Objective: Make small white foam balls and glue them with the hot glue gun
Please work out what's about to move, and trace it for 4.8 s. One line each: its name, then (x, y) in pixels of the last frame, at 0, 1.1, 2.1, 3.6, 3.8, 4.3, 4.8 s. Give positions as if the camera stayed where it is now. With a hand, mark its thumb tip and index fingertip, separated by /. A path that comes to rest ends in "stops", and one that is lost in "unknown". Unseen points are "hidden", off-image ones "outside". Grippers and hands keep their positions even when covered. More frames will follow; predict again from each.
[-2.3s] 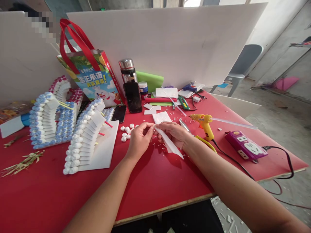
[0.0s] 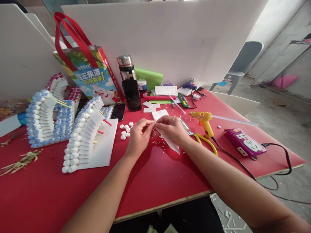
right hand: (156, 125)/(157, 126) (155, 123)/(158, 128) (157, 124)/(157, 127) (154, 126)/(159, 130) (157, 127)/(161, 131) (160, 116)/(156, 128) (155, 126)/(154, 127)

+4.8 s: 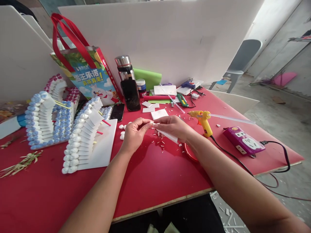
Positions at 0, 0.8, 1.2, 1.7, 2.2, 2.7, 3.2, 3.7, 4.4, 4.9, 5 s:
white tissue piece: (166, 134) (161, 134) (165, 133) (158, 133) (165, 131) (161, 129) (160, 129) (163, 134) (154, 125) stops
right hand: (153, 125)/(152, 126) (156, 123)/(158, 126) (156, 125)/(157, 127) (157, 127)/(159, 129) (159, 118)/(151, 127) (157, 131)/(151, 124) (155, 132)/(152, 123) (153, 128)/(153, 133) (154, 126)/(154, 132) stops

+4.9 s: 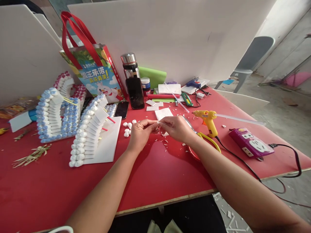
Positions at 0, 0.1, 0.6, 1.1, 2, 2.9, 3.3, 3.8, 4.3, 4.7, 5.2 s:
white tissue piece: (159, 124) (159, 122) (158, 122) (167, 131) (157, 121) (156, 123) (156, 128) (157, 123) (162, 129) (161, 126) (157, 121)
left hand: (159, 124)/(159, 123) (159, 123)/(159, 120) (160, 123)/(159, 122) (157, 122)/(158, 122) (159, 122)/(157, 122) (158, 122)/(157, 125) (160, 129)/(154, 129) (158, 124)/(160, 122) stops
right hand: (160, 125)/(159, 130) (160, 124)/(159, 130) (161, 124)/(161, 126) (161, 115)/(157, 122) (161, 125)/(163, 132) (161, 127)/(162, 132) (162, 130)/(163, 136) (160, 126)/(163, 133) (161, 117)/(156, 123) (156, 121)/(159, 128) (160, 124)/(160, 126)

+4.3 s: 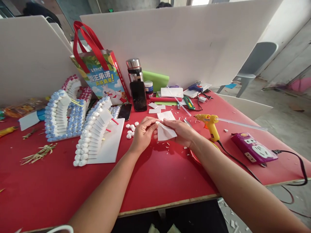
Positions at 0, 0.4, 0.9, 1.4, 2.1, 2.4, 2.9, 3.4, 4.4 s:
white tissue piece: (165, 131) (163, 129) (159, 123) (159, 128) (161, 124) (160, 125) (165, 127) (163, 127) (159, 125)
left hand: (158, 123)/(162, 122) (158, 123)/(160, 121) (161, 124)/(161, 123) (163, 130)/(161, 127) (161, 126)/(163, 122) (162, 126)/(162, 124) (160, 126)/(159, 122) (161, 127)/(160, 123) (163, 129)/(159, 126)
right hand: (164, 120)/(158, 125) (159, 124)/(162, 130) (162, 127)/(163, 128) (161, 129)/(162, 132) (162, 125)/(164, 128) (163, 128)/(162, 128) (165, 115)/(162, 124) (161, 123)/(163, 126) (162, 128)/(161, 130)

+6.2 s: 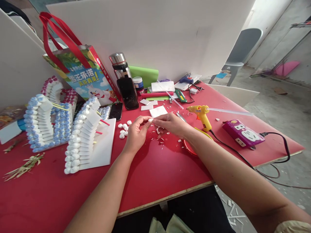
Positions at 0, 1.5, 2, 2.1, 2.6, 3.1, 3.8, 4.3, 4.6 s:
right hand: (150, 121)/(155, 128) (149, 123)/(157, 129) (154, 123)/(157, 127) (155, 122)/(157, 126) (155, 123)/(157, 127) (155, 125)/(155, 128) (155, 124)/(154, 129) (153, 123)/(154, 127) (153, 113)/(153, 123)

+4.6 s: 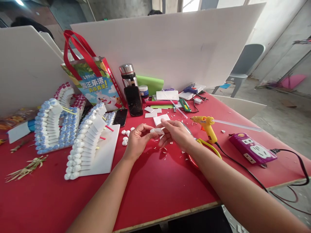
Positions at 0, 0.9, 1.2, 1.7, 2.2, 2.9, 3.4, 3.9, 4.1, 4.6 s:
right hand: (158, 122)/(158, 132) (156, 133)/(158, 137) (156, 132)/(159, 135) (157, 134)/(156, 136) (155, 135)/(155, 139) (156, 127)/(161, 135) (156, 128)/(159, 130) (165, 116)/(164, 125) (164, 118)/(164, 126) (188, 129)/(198, 140)

